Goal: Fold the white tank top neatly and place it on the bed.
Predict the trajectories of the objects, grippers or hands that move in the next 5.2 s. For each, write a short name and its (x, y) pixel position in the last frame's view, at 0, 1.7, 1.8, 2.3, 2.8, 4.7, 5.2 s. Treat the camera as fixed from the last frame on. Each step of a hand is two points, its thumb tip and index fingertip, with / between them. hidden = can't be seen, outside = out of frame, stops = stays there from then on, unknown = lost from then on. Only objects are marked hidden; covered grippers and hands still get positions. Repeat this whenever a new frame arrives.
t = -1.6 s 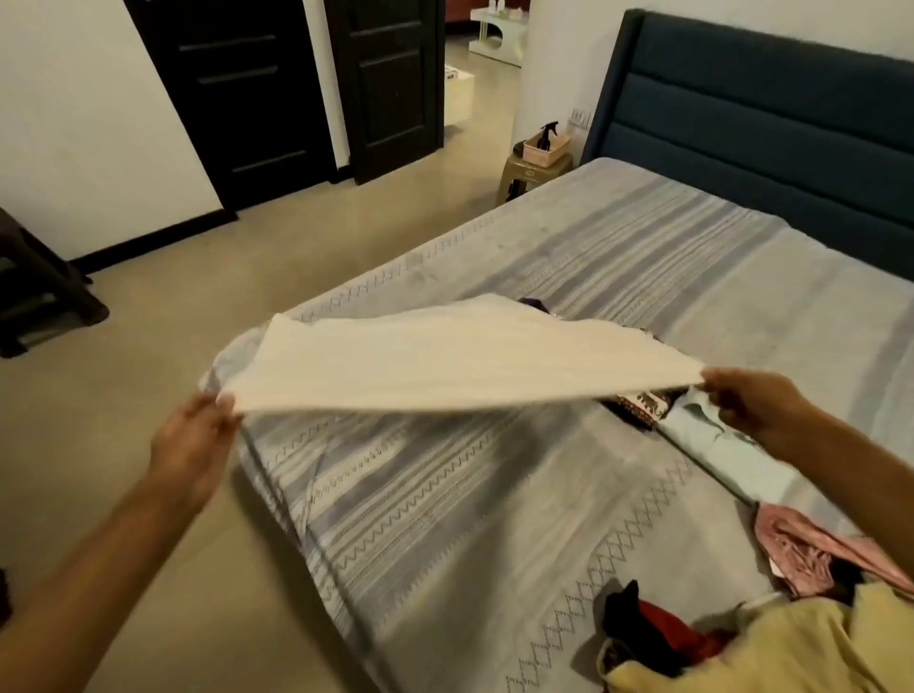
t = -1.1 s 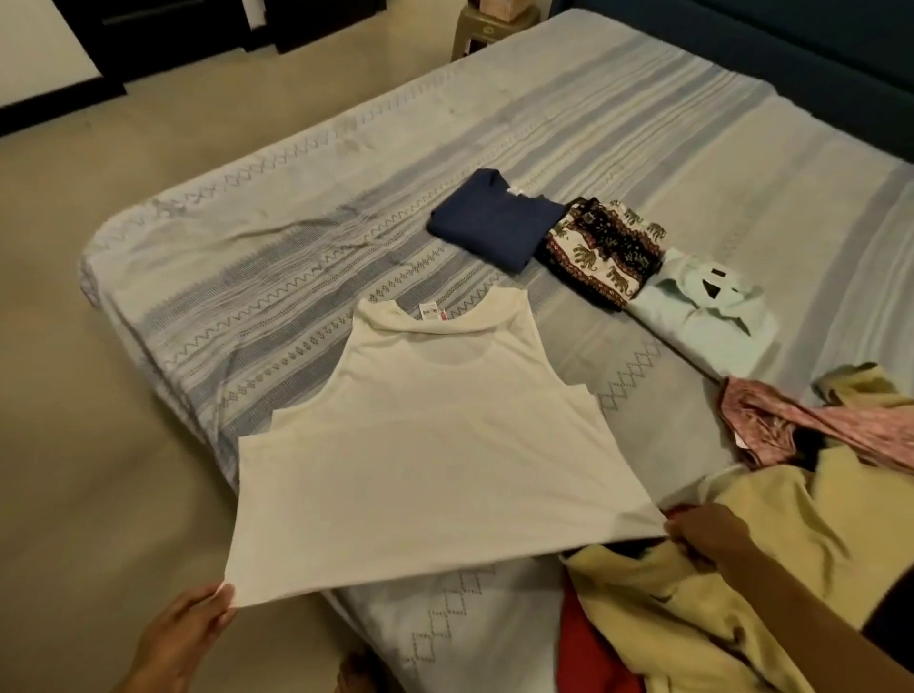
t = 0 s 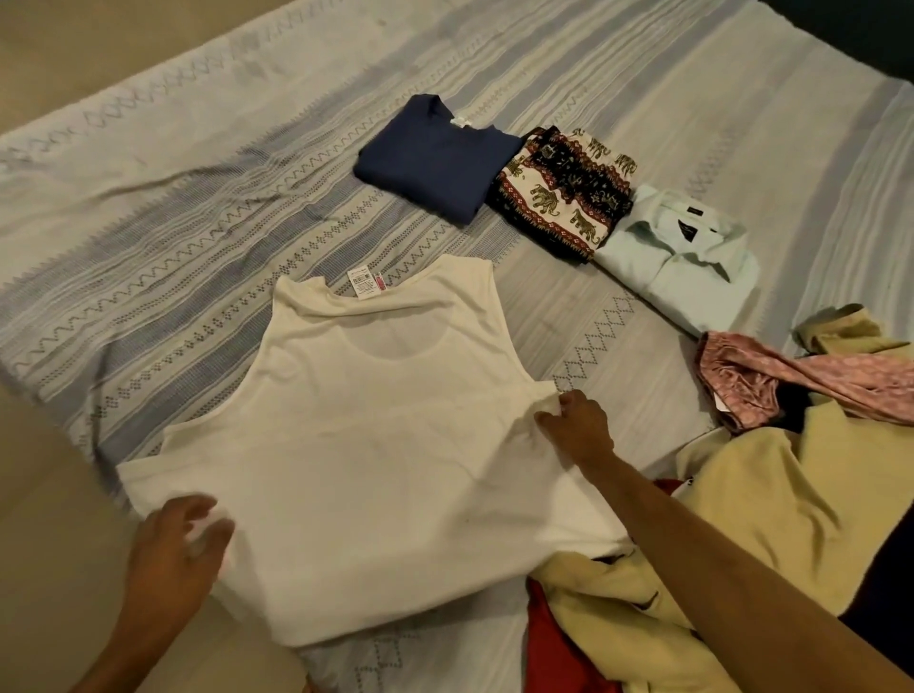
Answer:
white tank top: (386, 457) (409, 462) (409, 457) (402, 448) (362, 460) (359, 354) (385, 499)
left hand: (226, 538)/(206, 519) (115, 467)/(125, 482) (126, 456)/(138, 467) (200, 574)/(206, 584) (88, 597)/(99, 600) outside outside

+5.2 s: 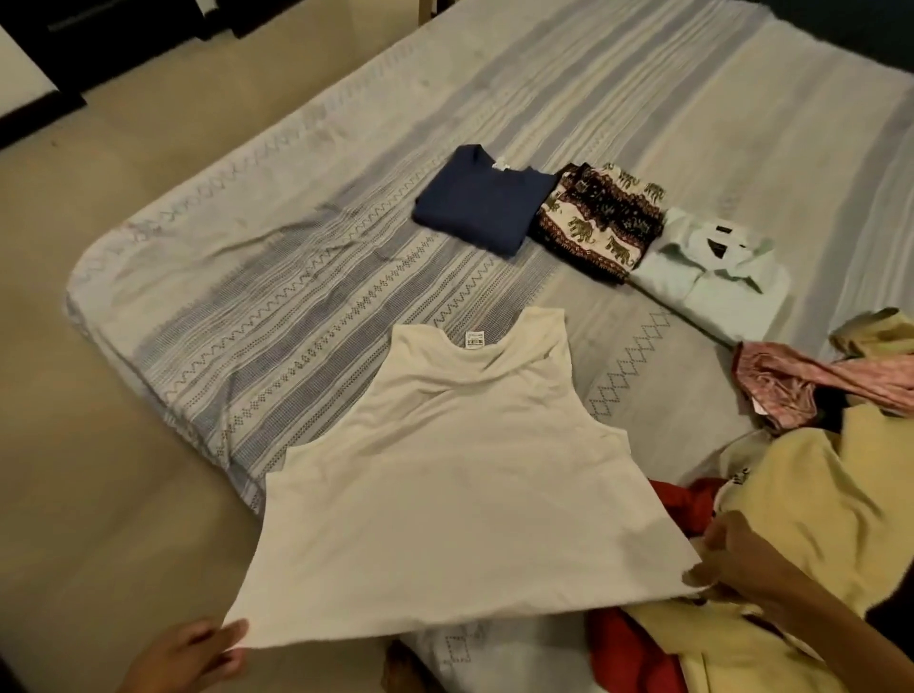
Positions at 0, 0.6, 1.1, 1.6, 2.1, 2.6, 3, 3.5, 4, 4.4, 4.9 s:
white tank top: (464, 493) (464, 454) (474, 537) (468, 442) (456, 406) (453, 398) (447, 412) (440, 414) (435, 428) (440, 430) (443, 440)
left hand: (235, 650)/(231, 660) (200, 580)/(214, 542) (164, 666)/(172, 657) (254, 393)/(256, 394) (349, 509)/(353, 463) (304, 490)/(318, 461) (229, 415)/(250, 397) (269, 299)/(274, 288) (327, 459)/(327, 435) (354, 461)/(368, 455) (340, 500)/(346, 503)
right hand: (700, 598)/(719, 556) (721, 501)/(704, 500) (732, 678)/(737, 676) (644, 385)/(653, 393) (587, 501)/(577, 460) (605, 480)/(595, 460) (656, 404)/(640, 403) (601, 333)/(595, 328) (528, 467)/(538, 427) (572, 501)/(556, 488) (542, 542)/(543, 532)

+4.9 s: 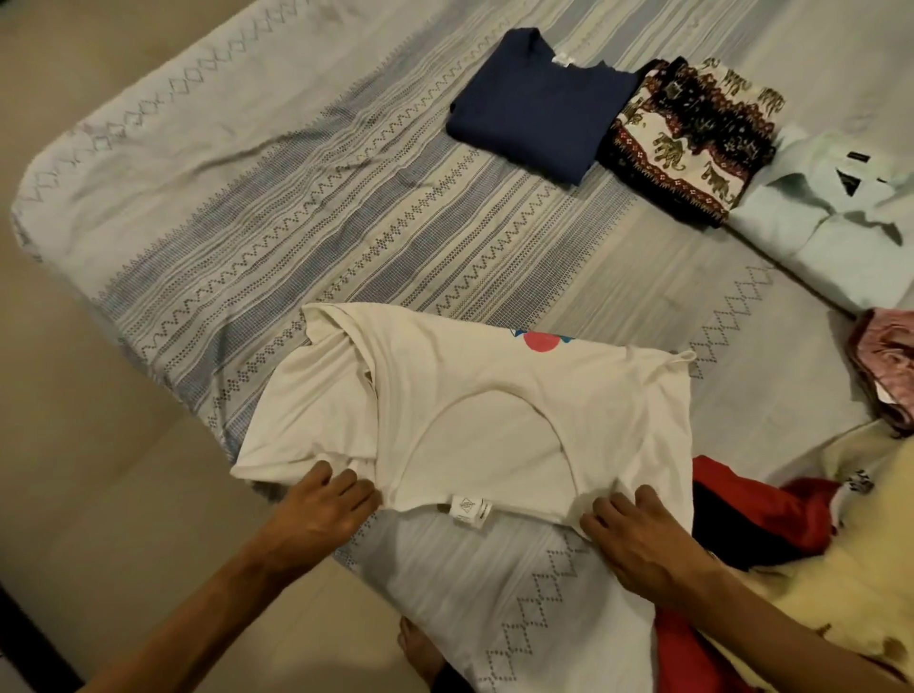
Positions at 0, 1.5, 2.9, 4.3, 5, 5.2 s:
white tank top: (486, 421) (603, 117) (539, 380) (583, 376) (592, 375) (591, 371)
left hand: (360, 492)/(368, 495) (399, 84)/(402, 64) (373, 416)/(348, 413) (557, 457)/(532, 422) (570, 294)/(573, 290) (527, 303)/(529, 291)
right hand: (605, 550)/(605, 538) (842, 159)/(849, 124) (468, 343)/(467, 294) (528, 278)/(531, 271) (543, 277)/(541, 277) (565, 257)/(567, 252)

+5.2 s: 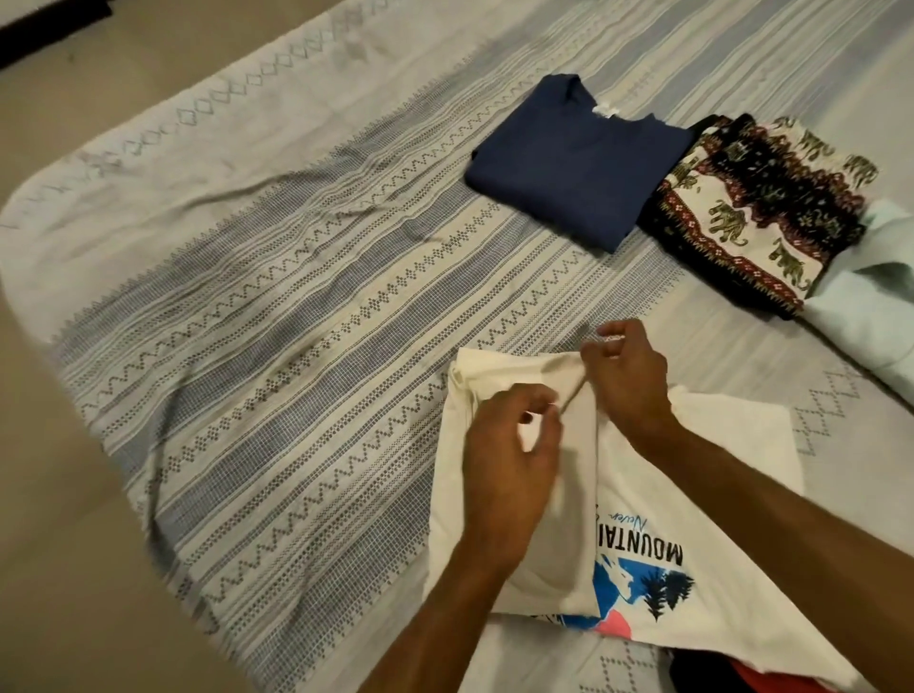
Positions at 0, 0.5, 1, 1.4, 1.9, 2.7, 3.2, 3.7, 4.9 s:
white tank top: (614, 507) (610, 492) (599, 501) (607, 498) (607, 499) (614, 506) (588, 538) (593, 500) (620, 520)
left hand: (536, 410)/(538, 395) (435, 487)/(431, 479) (485, 518)/(434, 481) (487, 450)/(434, 424) (452, 427)/(440, 429) (692, 472)/(752, 435) (701, 480)/(735, 478) (670, 455)/(695, 413) (701, 505)/(713, 470)
right hand: (591, 345)/(594, 337) (475, 400)/(487, 401) (558, 407)/(556, 417) (515, 382)/(504, 371) (482, 462)/(472, 417) (782, 631)/(825, 638) (768, 625)/(829, 646) (707, 590)/(738, 586) (703, 604)/(724, 613)

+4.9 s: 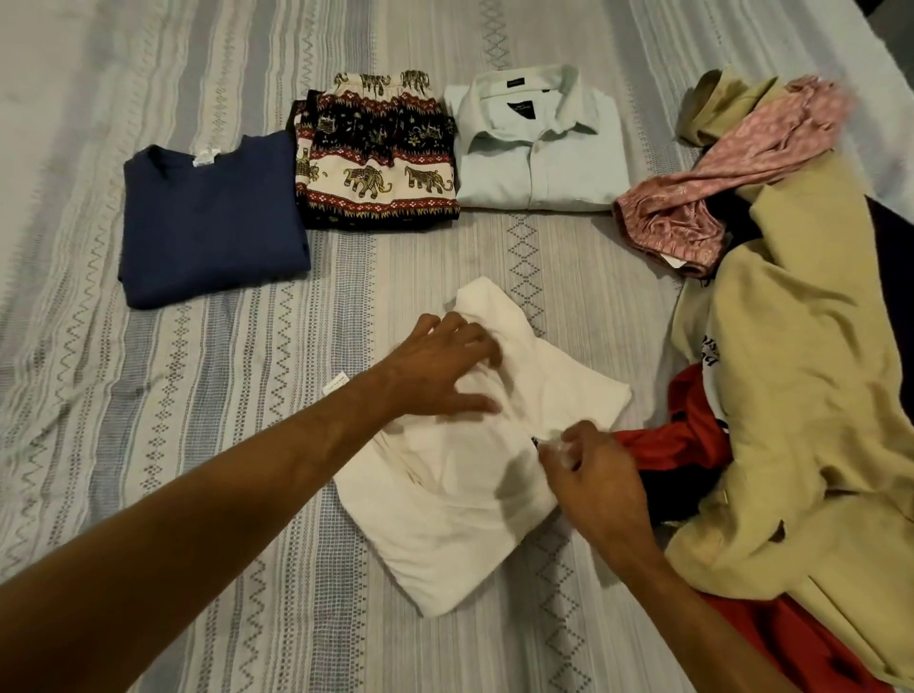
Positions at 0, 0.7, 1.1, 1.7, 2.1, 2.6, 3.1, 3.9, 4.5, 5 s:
white tank top: (464, 450) (476, 444) (444, 456) (422, 461) (421, 461) (412, 456) (516, 458) (472, 471) (473, 468) (486, 406)
left hand: (494, 394)/(489, 361) (537, 331)/(544, 308) (369, 416)/(390, 420) (350, 451)/(371, 436) (353, 430)/(301, 414) (405, 463)/(369, 432) (511, 482)/(512, 452) (466, 531)/(447, 500) (456, 488)/(443, 460) (448, 499)/(437, 458)
right hand: (545, 450)/(562, 440) (619, 401)/(627, 393) (469, 586)/(452, 573) (465, 555)/(475, 512) (476, 547)/(469, 522) (418, 432)/(446, 397) (589, 425)/(534, 435) (503, 527)/(507, 504) (505, 477)/(505, 457) (540, 477)/(539, 437)

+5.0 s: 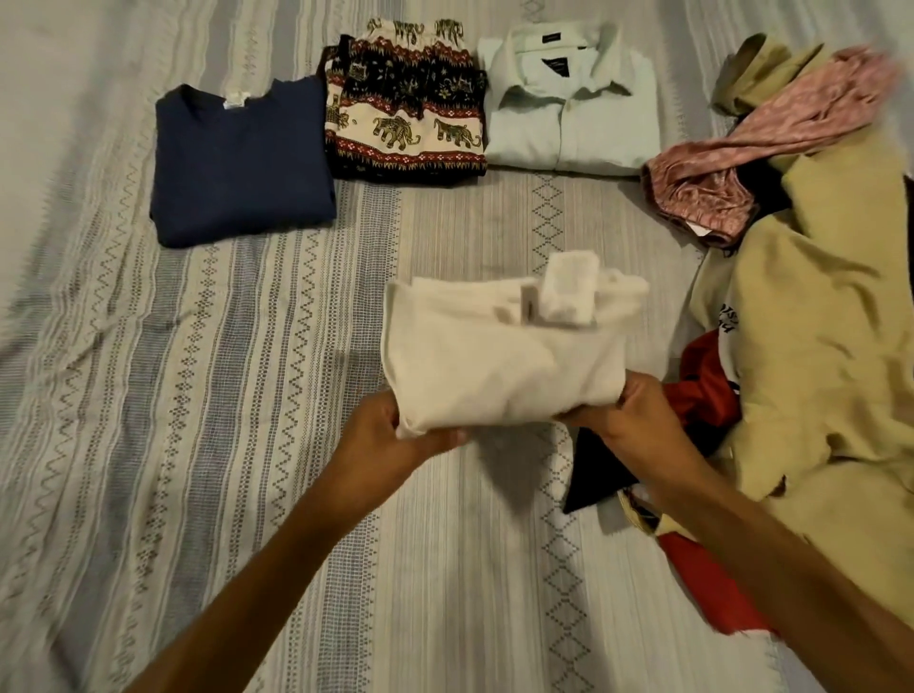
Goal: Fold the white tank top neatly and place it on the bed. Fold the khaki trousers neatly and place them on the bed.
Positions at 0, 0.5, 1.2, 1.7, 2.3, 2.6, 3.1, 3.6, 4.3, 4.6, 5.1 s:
white tank top: (507, 350) (495, 539) (495, 465) (489, 472) (499, 476) (490, 471) (302, 262) (283, 264) stops
khaki trousers: (825, 350) (825, 350) (825, 350) (825, 350) (825, 350) (825, 350) (825, 350) (825, 350) (851, 371) (846, 390) outside
left hand: (468, 431)/(458, 394) (433, 666)/(486, 596) (435, 457)/(442, 459) (446, 495)/(417, 448) (473, 507)/(442, 464) (449, 488)/(425, 441) (245, 248)/(224, 249) (329, 338)/(263, 348) (798, 467)/(740, 415) (797, 493)/(738, 443) outside
right hand: (555, 421)/(556, 384) (585, 613)/(528, 572) (547, 448)/(537, 445) (505, 480)/(519, 427) (531, 479)/(550, 436) (511, 491)/(517, 447) (332, 283)/(348, 263) (351, 334)/(365, 297) (885, 440)/outside (842, 546)/(867, 509) outside

